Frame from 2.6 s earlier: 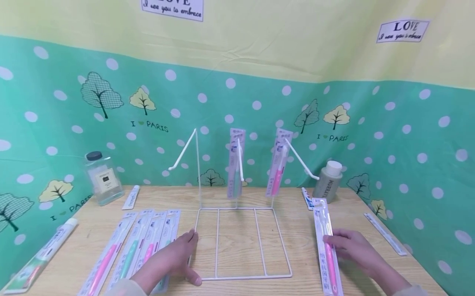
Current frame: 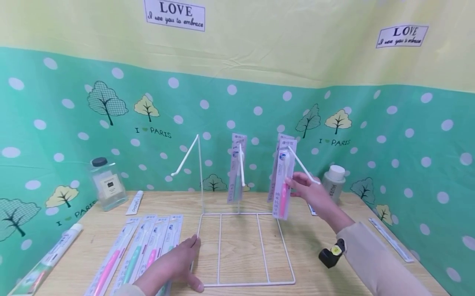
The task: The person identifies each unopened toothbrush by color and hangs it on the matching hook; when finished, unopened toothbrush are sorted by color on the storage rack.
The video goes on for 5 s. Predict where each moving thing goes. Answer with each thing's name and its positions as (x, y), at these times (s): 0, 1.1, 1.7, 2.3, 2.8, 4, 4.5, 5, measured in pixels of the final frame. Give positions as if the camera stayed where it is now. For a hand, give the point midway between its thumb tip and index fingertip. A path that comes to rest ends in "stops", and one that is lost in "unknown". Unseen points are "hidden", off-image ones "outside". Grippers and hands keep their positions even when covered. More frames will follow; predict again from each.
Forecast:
right hand: (285, 178) (285, 175) (297, 210) (282, 256) (277, 260) stops

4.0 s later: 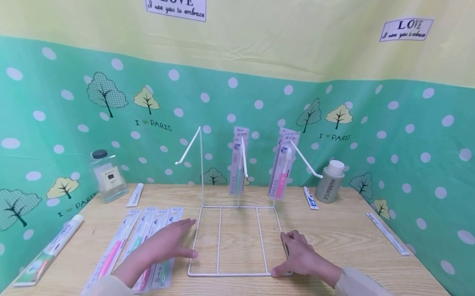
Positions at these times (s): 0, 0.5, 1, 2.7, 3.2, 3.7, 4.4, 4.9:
packaged pink toothbrush: (115, 248) (115, 248) (115, 248) hidden hidden (133, 221) (222, 228) (285, 227)
left hand: (192, 239) (170, 225) (150, 222) unknown

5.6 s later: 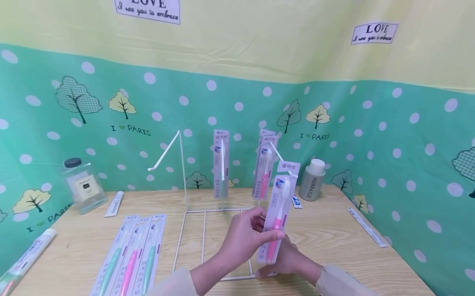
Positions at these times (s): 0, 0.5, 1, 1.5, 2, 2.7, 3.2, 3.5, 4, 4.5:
packaged pink toothbrush: (278, 213) (272, 189) (269, 177) (266, 173) stops
packaged green toothbrush: (115, 257) (115, 257) (115, 257) (115, 257) (115, 257) (115, 257) (115, 257) (112, 259) (109, 257) (110, 241)
left hand: (278, 230) (273, 201) (269, 189) (261, 189) (217, 210) (107, 242) (103, 252) (106, 257) (105, 256) (109, 238)

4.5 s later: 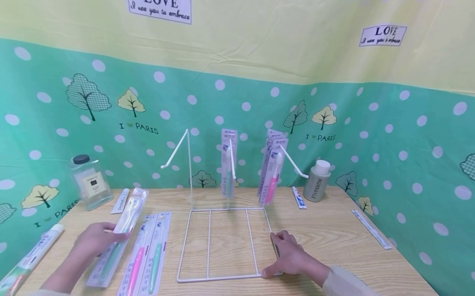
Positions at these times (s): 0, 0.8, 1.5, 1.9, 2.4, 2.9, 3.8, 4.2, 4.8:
packaged green toothbrush: (119, 238) (198, 228) (233, 225) (230, 218) (229, 190) (229, 175) (227, 169) stops
left hand: (117, 235) (196, 237) (234, 239) (231, 229) (229, 198) (227, 182) (203, 194) (164, 211) (133, 255)

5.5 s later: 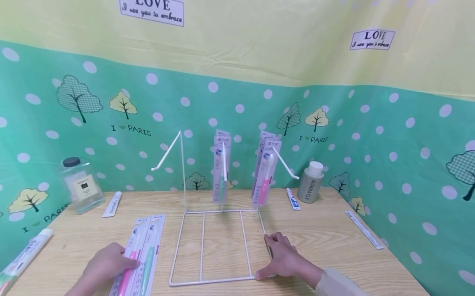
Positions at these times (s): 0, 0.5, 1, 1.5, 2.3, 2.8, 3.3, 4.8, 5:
packaged pink toothbrush: (132, 258) (128, 257) (129, 243) (156, 229) (252, 234) (288, 224) (281, 211) (267, 179) (268, 178)
left hand: (128, 266) (121, 261) (124, 243) (151, 239) (246, 254) (283, 244) (281, 226) (261, 197) (250, 200)

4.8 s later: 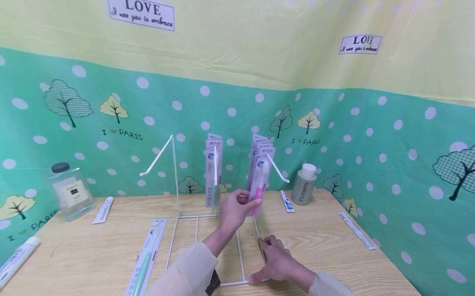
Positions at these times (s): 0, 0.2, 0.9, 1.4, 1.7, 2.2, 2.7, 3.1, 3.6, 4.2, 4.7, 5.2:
packaged green toothbrush: (147, 260) (147, 260) (147, 260) (147, 260) (147, 260) (134, 265) (136, 263) (131, 261) (144, 248) (188, 250) (210, 237) (209, 224)
left hand: (253, 200) (243, 203) (167, 233) (139, 253) (142, 253) (137, 259) (135, 254) (138, 256) (154, 244) (197, 252) (216, 244) (214, 229)

